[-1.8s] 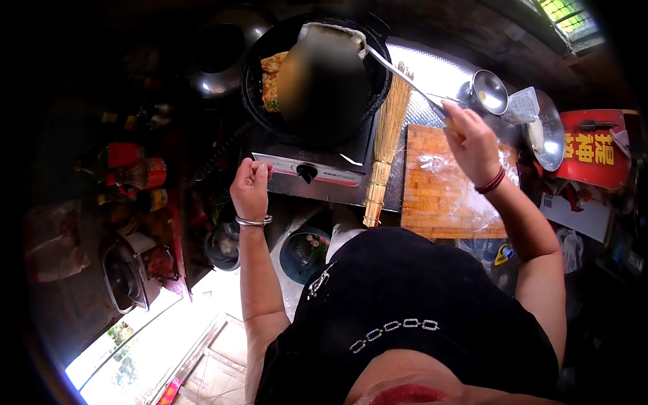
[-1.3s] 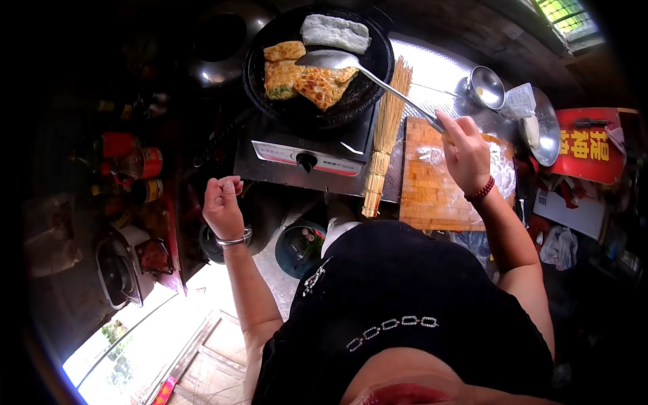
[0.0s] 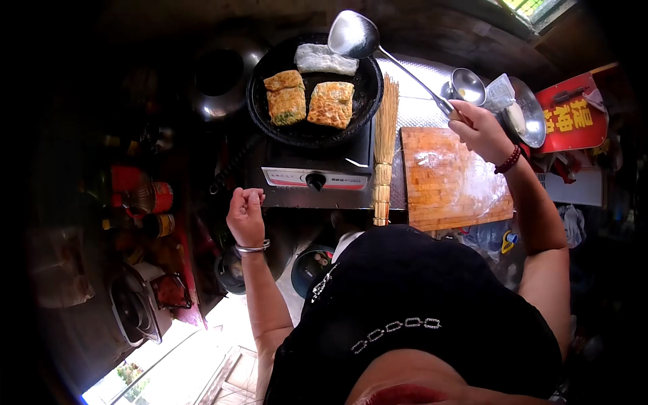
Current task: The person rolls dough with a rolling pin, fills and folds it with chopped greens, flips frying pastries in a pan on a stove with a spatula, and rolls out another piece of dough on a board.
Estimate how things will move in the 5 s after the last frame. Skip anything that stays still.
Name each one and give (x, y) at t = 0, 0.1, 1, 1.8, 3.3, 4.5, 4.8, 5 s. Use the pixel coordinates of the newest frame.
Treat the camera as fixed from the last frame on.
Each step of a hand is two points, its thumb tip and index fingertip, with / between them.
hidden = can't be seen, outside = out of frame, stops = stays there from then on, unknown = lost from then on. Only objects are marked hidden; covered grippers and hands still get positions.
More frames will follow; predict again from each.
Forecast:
metal spatula with wooden handle: (413, 77) (421, 89) (399, 85) (378, 94) (405, 78) (396, 71) (389, 74) (388, 79)
long stuffed pastry: (326, 60) (326, 60) (326, 60) (318, 54) (328, 48) (343, 46) (327, 44) (327, 47)
left hand: (254, 191)/(257, 193) (252, 185)/(255, 186) (261, 186)/(264, 190) (275, 179)/(277, 179) (302, 119)/(296, 111) (333, 49)/(333, 42) (285, 34)/(283, 31) (299, 55)/(299, 49)
right hand: (454, 123)/(446, 108) (455, 123)/(447, 118) (424, 79)/(427, 90) (402, 113)/(394, 106) (437, 98)/(428, 89) (411, 80)/(412, 87) (408, 91)/(409, 95) (410, 96)/(407, 100)

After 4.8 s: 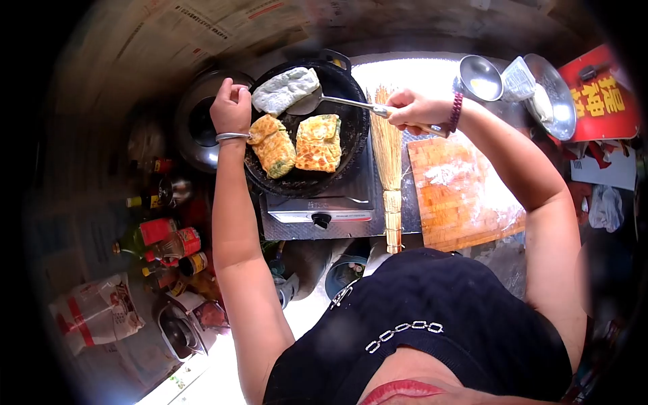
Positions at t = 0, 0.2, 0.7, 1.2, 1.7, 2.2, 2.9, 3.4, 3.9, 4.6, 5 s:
metal spatula with wooden handle: (364, 105) (365, 111) (367, 108) (381, 95) (303, 68) (313, 139) (296, 149) (295, 156) (329, 138) (315, 163) (330, 161)
long stuffed pastry: (286, 89) (289, 90) (278, 82) (298, 61) (288, 100) (281, 102) stops
left hand: (243, 88)/(240, 84) (267, 103)/(266, 94) (311, 56)/(287, 69) (294, 49)/(304, 54) (251, 92)/(248, 98) (207, 149)/(207, 155) (225, 241)/(228, 248) (243, 249)/(245, 253) (250, 246)/(251, 249) (235, 209)/(232, 209) (239, 215)/(237, 216)
right hand: (391, 122)/(395, 125) (394, 129)/(394, 132) (405, 134)/(400, 128) (448, 121)/(454, 120) (343, 70)/(345, 57) (371, 157)/(349, 142) (355, 171)/(331, 150) (339, 181)/(325, 163) (350, 160)/(344, 157) (337, 183)/(332, 175) (355, 186)/(347, 182)

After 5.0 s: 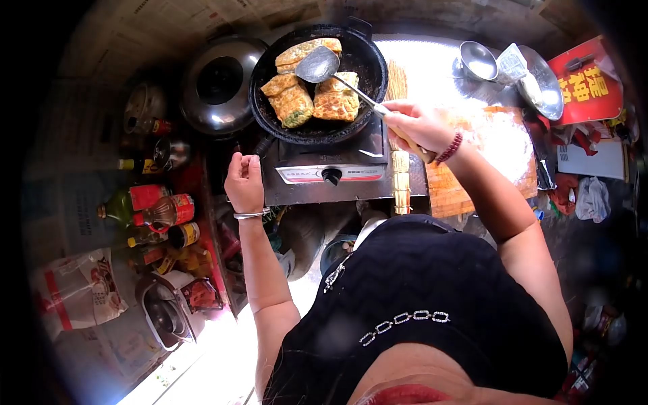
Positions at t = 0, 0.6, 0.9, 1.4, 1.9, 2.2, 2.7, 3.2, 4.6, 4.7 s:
metal spatula with wooden handle: (362, 96) (359, 92) (346, 90) (340, 90) (353, 89) (371, 93) (345, 77) (336, 92) (361, 109) (357, 115)
left hand: (254, 156)/(251, 158) (244, 165)/(241, 167) (243, 133)/(239, 137) (250, 119)/(244, 117) (272, 85)/(274, 83) (251, 92)/(251, 86) (242, 181)/(242, 211) (278, 203)/(275, 224) (279, 211)/(275, 225) (279, 212)/(275, 225)
right hand: (387, 118)/(376, 119) (400, 125)/(384, 104) (387, 123)/(373, 100) (384, 124)/(369, 100) (405, 135)/(389, 105) (423, 140)/(409, 113) (363, 93)/(356, 85) (351, 109)/(345, 102) (379, 139)/(369, 123) (379, 147)/(368, 131)

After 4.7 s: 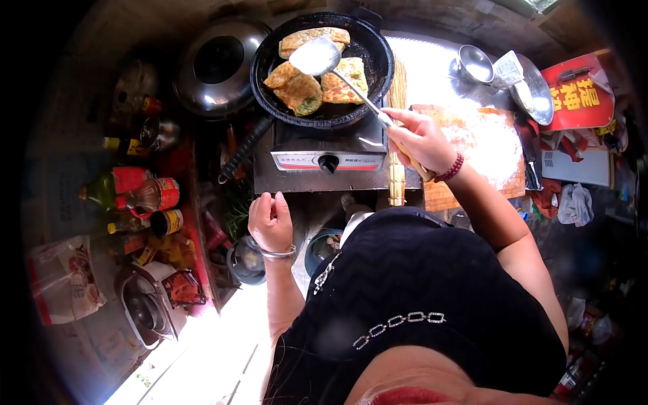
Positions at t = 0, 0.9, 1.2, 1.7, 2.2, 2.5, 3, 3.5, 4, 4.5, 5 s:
metal spatula with wooden handle: (366, 100) (366, 114) (357, 106) (331, 116) (339, 117) (339, 117) hidden hidden hidden hidden hidden
left hand: (279, 193)/(274, 208) (283, 191)/(277, 202) (286, 191)/(281, 203) (296, 198)/(288, 207) (369, 214)/(362, 224) (429, 213)/(424, 208) (497, 191)/(498, 191) (529, 301)/(527, 299) (519, 341)/(518, 339) (497, 370)/(498, 375) (491, 369)/(492, 370)
right hand: (390, 130)/(378, 115) (393, 147)/(381, 135) (378, 141)/(370, 122) (339, 172)/(344, 129) (449, 186)/(447, 156) (498, 215)/(499, 205) (486, 297)/(485, 297) (453, 342)/(450, 342) (472, 379)/(469, 378) (478, 387)/(474, 388) (479, 389)/(478, 387)

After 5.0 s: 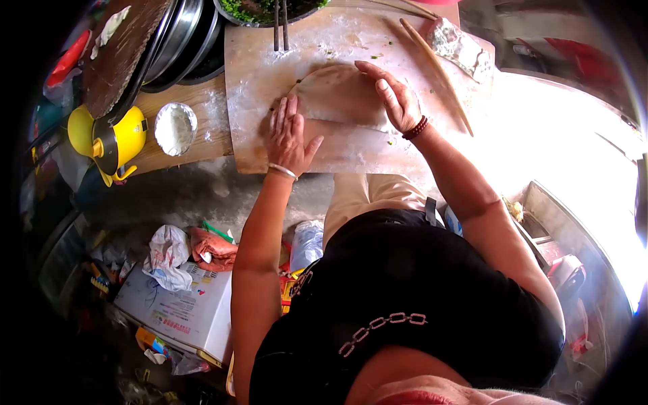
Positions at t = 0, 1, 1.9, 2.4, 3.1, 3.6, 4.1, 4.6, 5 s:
raw half-moon dumpling: (339, 96) (335, 100) (281, 83) (281, 76) (281, 76) (281, 76) (281, 76) (281, 76) hidden
small piece of dough: (110, 28) (110, 28) (110, 28) (110, 28) (110, 28) (110, 28) (90, 34) (115, 153) (213, 222)
left hand: (323, 137)/(301, 112) (310, 99)/(299, 99) (243, 102)/(244, 102) (238, 110)/(226, 110) (206, 151)/(186, 146) (150, 169)/(148, 165) (121, 174)/(125, 172) (101, 125)/(117, 92) (153, 218)/(229, 190)
right hand: (378, 86)/(362, 67) (351, 89)/(353, 81) (306, 63)/(305, 41) (320, 101)/(317, 61) (372, 106)/(376, 69) (102, 43)/(100, 32) unknown

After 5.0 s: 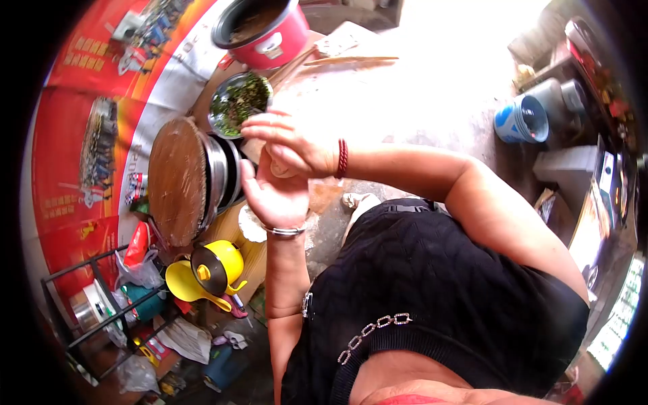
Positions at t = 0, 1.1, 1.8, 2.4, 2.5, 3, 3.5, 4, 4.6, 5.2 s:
small piece of dough: (281, 168) hidden hidden hidden hidden (623, 234) (588, 253) (588, 254) (587, 255) hidden
left hand: (242, 159)/(270, 127) (604, 138)/(610, 151) unknown
right hand: (272, 154)/(247, 139) (615, 160)/(629, 137) unknown

